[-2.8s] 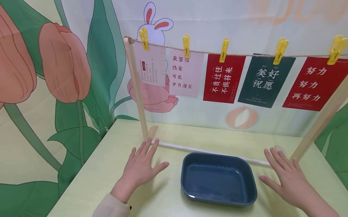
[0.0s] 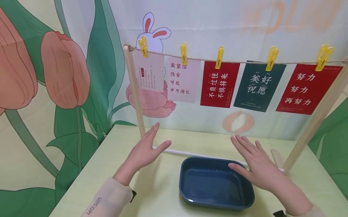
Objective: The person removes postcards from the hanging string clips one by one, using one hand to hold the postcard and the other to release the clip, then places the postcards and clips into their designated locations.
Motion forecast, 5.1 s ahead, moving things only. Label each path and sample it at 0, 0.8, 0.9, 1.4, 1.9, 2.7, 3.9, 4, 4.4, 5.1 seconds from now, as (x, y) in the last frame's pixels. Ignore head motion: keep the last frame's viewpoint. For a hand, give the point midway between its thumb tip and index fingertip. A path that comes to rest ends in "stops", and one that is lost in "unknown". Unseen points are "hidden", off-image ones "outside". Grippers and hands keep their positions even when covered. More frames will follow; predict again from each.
left hand: (162, 129) (162, 122) (162, 121) (161, 117) (156, 112) (150, 103) (151, 92) (151, 92) (151, 90) (149, 89)
right hand: (219, 147) (210, 143) (210, 142) (205, 138) (197, 133) (183, 121) (158, 90) (157, 88) (151, 76) (146, 63)

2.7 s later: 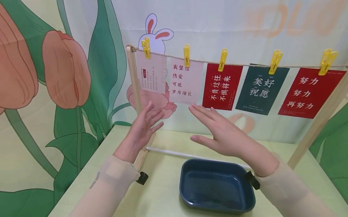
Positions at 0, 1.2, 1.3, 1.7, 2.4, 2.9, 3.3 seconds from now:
left hand: (152, 104) (153, 94) (153, 93) (152, 91) (150, 90) stops
right hand: (185, 123) (160, 91) (159, 89) (153, 77) (149, 63) (144, 55) (144, 53)

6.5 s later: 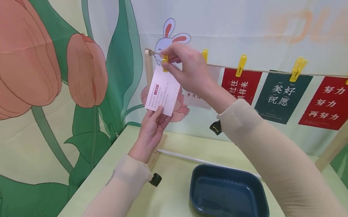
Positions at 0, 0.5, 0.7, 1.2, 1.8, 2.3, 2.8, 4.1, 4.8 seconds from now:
pink postcard with small text and red label: (163, 91) (159, 106) (158, 110) (156, 125) (155, 141) (156, 156) (160, 169) (160, 185) (161, 188)
yellow clothespin: (165, 63) (174, 86) (176, 91) (185, 108) (194, 131) (197, 156) (203, 177) (203, 184) (200, 187)
left hand: (159, 104) (155, 117) (154, 121) (152, 134) (150, 147) (152, 159) (156, 169) (157, 183) (156, 189)
right hand: (161, 66) (168, 86) (171, 91) (179, 108) (187, 127) (190, 148) (195, 167) (197, 174) (197, 176)

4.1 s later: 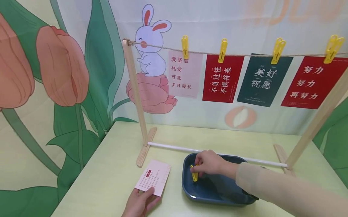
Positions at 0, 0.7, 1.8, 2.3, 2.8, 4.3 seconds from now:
yellow clothespin: (194, 173) (192, 176) (187, 175) (188, 176) stops
left hand: (149, 176) (149, 182) (151, 190) (152, 188) (153, 183) (164, 135)
right hand: (188, 164) (188, 166) (183, 169) (183, 168) (186, 166) (191, 148)

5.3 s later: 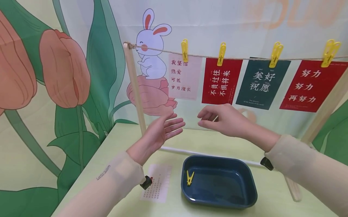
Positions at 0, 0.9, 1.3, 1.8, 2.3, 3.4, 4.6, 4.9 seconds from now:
yellow clothespin: (185, 51) (185, 51) (185, 51) (185, 51) (185, 51) (185, 52) (185, 45) (184, 43)
left hand: (172, 112) (175, 99) (173, 96) (170, 94) (170, 95) (171, 95) (171, 97) (170, 98)
right hand: (193, 121) (188, 95) (186, 80) (183, 63) (181, 53) (177, 50) (178, 44) (178, 42)

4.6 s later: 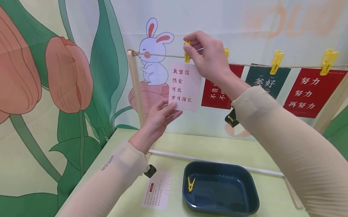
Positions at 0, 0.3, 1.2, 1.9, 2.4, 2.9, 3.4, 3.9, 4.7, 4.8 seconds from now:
pink postcard with large red characters: (185, 86) (183, 87) (180, 99) (175, 113) (173, 126) (170, 139) (168, 155) (164, 168) (156, 180) (156, 181)
yellow clothespin: (187, 52) (186, 50) (188, 93) (195, 121) (201, 133) (206, 145) (206, 158) (208, 176) (203, 185) (203, 185)
left hand: (173, 102) (172, 103) (169, 112) (163, 124) (161, 135) (158, 145) (156, 159) (153, 170) (147, 180) (146, 181)
right hand: (180, 51) (181, 49) (181, 91) (186, 117) (192, 129) (196, 138) (196, 150) (196, 166) (194, 174) (194, 175)

